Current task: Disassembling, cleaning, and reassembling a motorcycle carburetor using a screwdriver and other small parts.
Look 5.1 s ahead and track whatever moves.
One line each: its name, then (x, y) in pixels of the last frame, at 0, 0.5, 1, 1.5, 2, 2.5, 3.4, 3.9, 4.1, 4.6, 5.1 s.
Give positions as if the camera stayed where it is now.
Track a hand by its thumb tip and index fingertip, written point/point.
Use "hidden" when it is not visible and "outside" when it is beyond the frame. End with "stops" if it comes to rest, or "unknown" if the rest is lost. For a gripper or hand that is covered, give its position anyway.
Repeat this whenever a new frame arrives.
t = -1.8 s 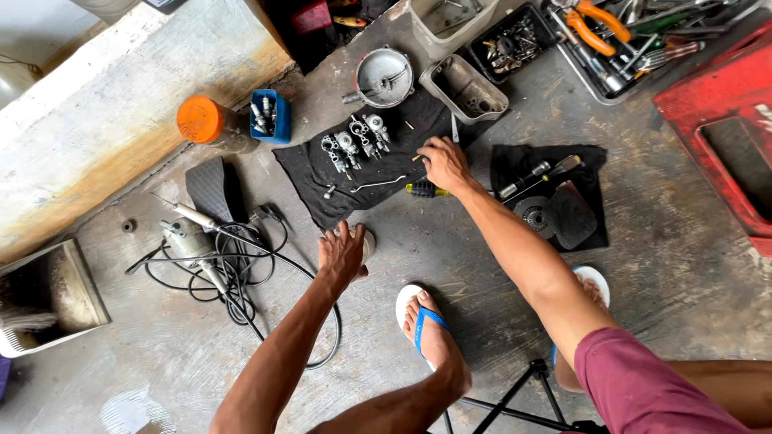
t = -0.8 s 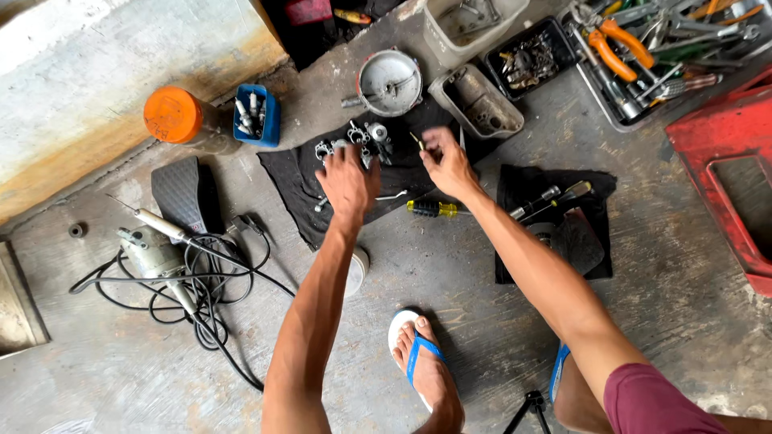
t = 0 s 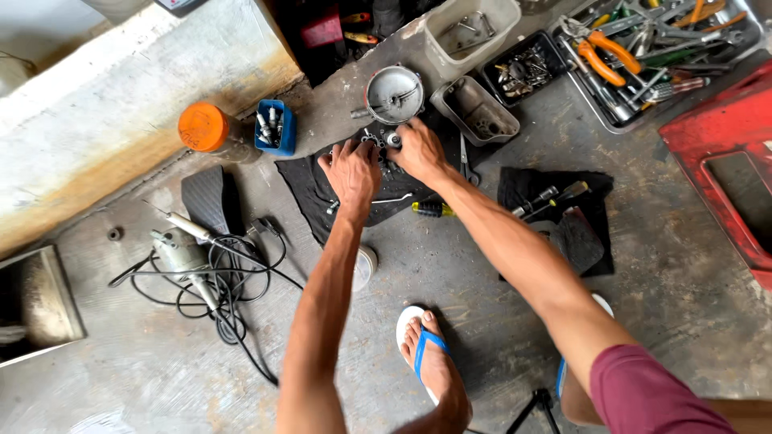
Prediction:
grey metal carburetor body: (382, 145) (535, 269) (658, 383) (641, 418) (608, 400) (603, 415) (601, 418) outside outside (593, 423) (592, 422)
left hand: (376, 150)/(370, 146) (472, 211)/(524, 189) (555, 310)/(568, 279) (543, 329)/(569, 293) (534, 314)/(545, 286) (519, 325)/(546, 296) (518, 333)/(548, 294) (526, 339)/(552, 315) (523, 355)/(554, 325) (518, 348)/(533, 307) (523, 353)/(534, 302)
right hand: (385, 149)/(400, 141) (537, 245)/(554, 205) outside outside outside outside outside outside outside outside outside

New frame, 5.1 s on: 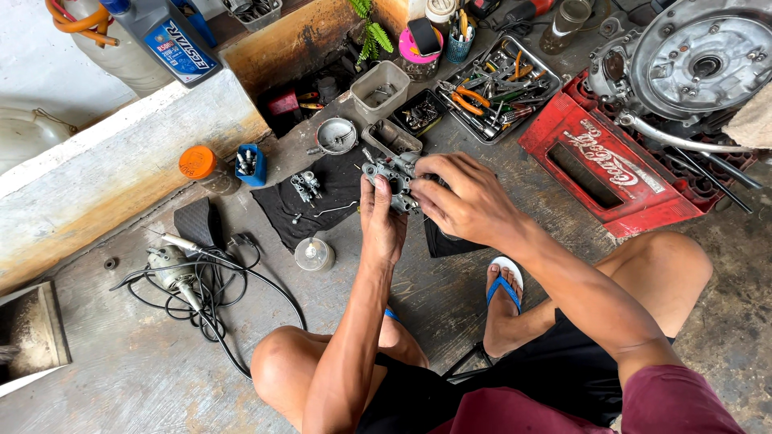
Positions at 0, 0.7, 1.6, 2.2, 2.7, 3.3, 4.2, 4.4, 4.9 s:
grey metal carburetor body: (394, 180) (392, 181) (391, 180) (391, 180) (381, 177) (345, 187) (380, 167) (373, 165) (365, 166)
yellow and black screwdriver: hidden hidden hidden hidden hidden (398, 216) (516, 183) (490, 196) (453, 188)
left hand: (375, 177)/(384, 165) (374, 177)/(384, 166) (376, 176)/(385, 170) (377, 177)/(382, 173) (365, 173)/(372, 170) (319, 177)/(331, 184) (361, 177)/(353, 155) (353, 175)/(350, 156) (341, 171)/(346, 163)
right hand: (423, 191)/(413, 190) (418, 193)/(408, 184) (415, 192)/(417, 188) (417, 195)/(419, 185) (407, 178)/(405, 175) (377, 229)/(374, 210) (534, 206)/(593, 170) (512, 217)/(559, 198) (460, 209)/(499, 195)

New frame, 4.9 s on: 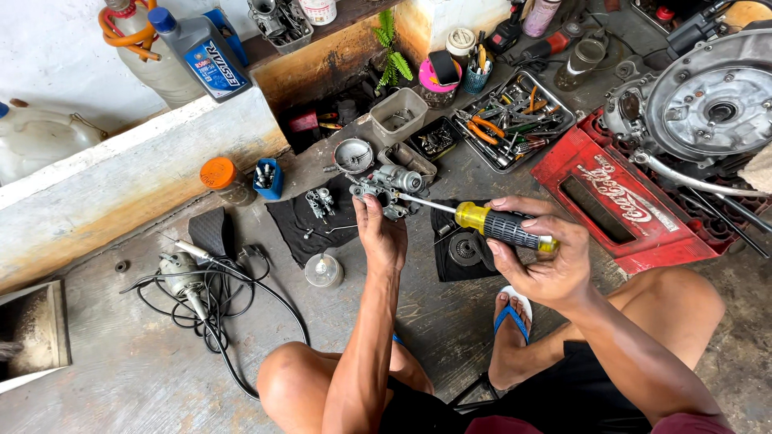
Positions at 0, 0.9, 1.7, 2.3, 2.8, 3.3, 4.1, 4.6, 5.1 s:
left hand: (363, 193)/(368, 185) (367, 197)/(365, 187) (375, 199)/(363, 180) (374, 200)/(358, 180) (377, 201)/(364, 183) (385, 201)/(367, 183) (380, 195)/(369, 192) stops
right hand: (484, 239)/(525, 227) (495, 241)/(493, 208) (499, 227)/(506, 198) (504, 242)/(508, 202) (504, 234)/(508, 200) (514, 225)/(511, 206) (504, 248)/(508, 204) (507, 245)/(506, 216) (507, 241)/(507, 212)

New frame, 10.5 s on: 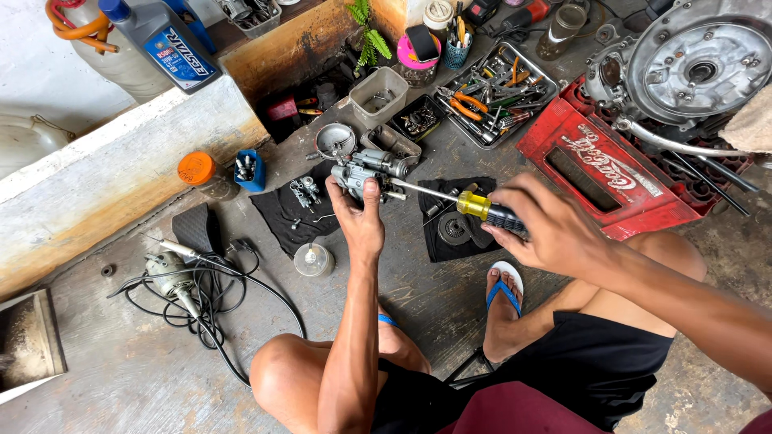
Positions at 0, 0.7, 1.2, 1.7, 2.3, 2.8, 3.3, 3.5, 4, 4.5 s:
right hand: (490, 230)/(489, 193) (487, 232)/(491, 198) (489, 230)/(490, 200) (506, 195)/(495, 230) (500, 220)/(494, 196) (496, 232)/(504, 198) (505, 204)/(489, 226) (495, 240)/(493, 203) (490, 224)/(484, 207) (477, 212)/(469, 201)

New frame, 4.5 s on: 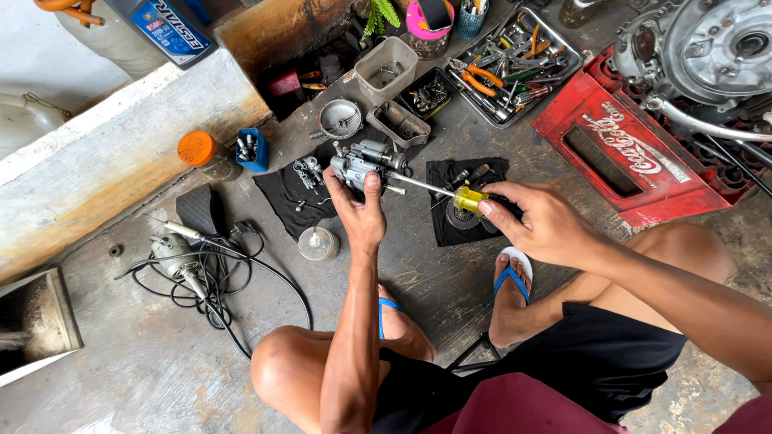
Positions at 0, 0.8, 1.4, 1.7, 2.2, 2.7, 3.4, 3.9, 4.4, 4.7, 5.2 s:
grey metal carburetor body: (368, 165) (336, 187) (342, 186) (340, 183) (362, 170) (372, 181) stops
yellow and black screwdriver: (467, 199) (385, 175) (379, 173) (379, 173) (379, 173) hidden hidden hidden hidden hidden hidden
thin brass jet: hidden (363, 152) (368, 154) (373, 151) (411, 115) (390, 186) (360, 180) (362, 181) (363, 185) stops
left hand: (373, 174)/(354, 167) (313, 168)/(311, 193) (314, 182)/(324, 179) (313, 180)/(325, 174) (331, 173)/(341, 156) (338, 190)/(352, 163) (346, 190)/(348, 167) (356, 191)/(350, 170) (356, 193)/(349, 178) stops
right hand: (487, 204)/(479, 192) (387, 187)/(391, 176) (371, 162)/(374, 159) (375, 163)/(377, 157) (415, 129)/(415, 121) (413, 191)/(402, 187) (394, 178)/(385, 178) (396, 173)/(389, 175) (395, 180)/(387, 179) stops

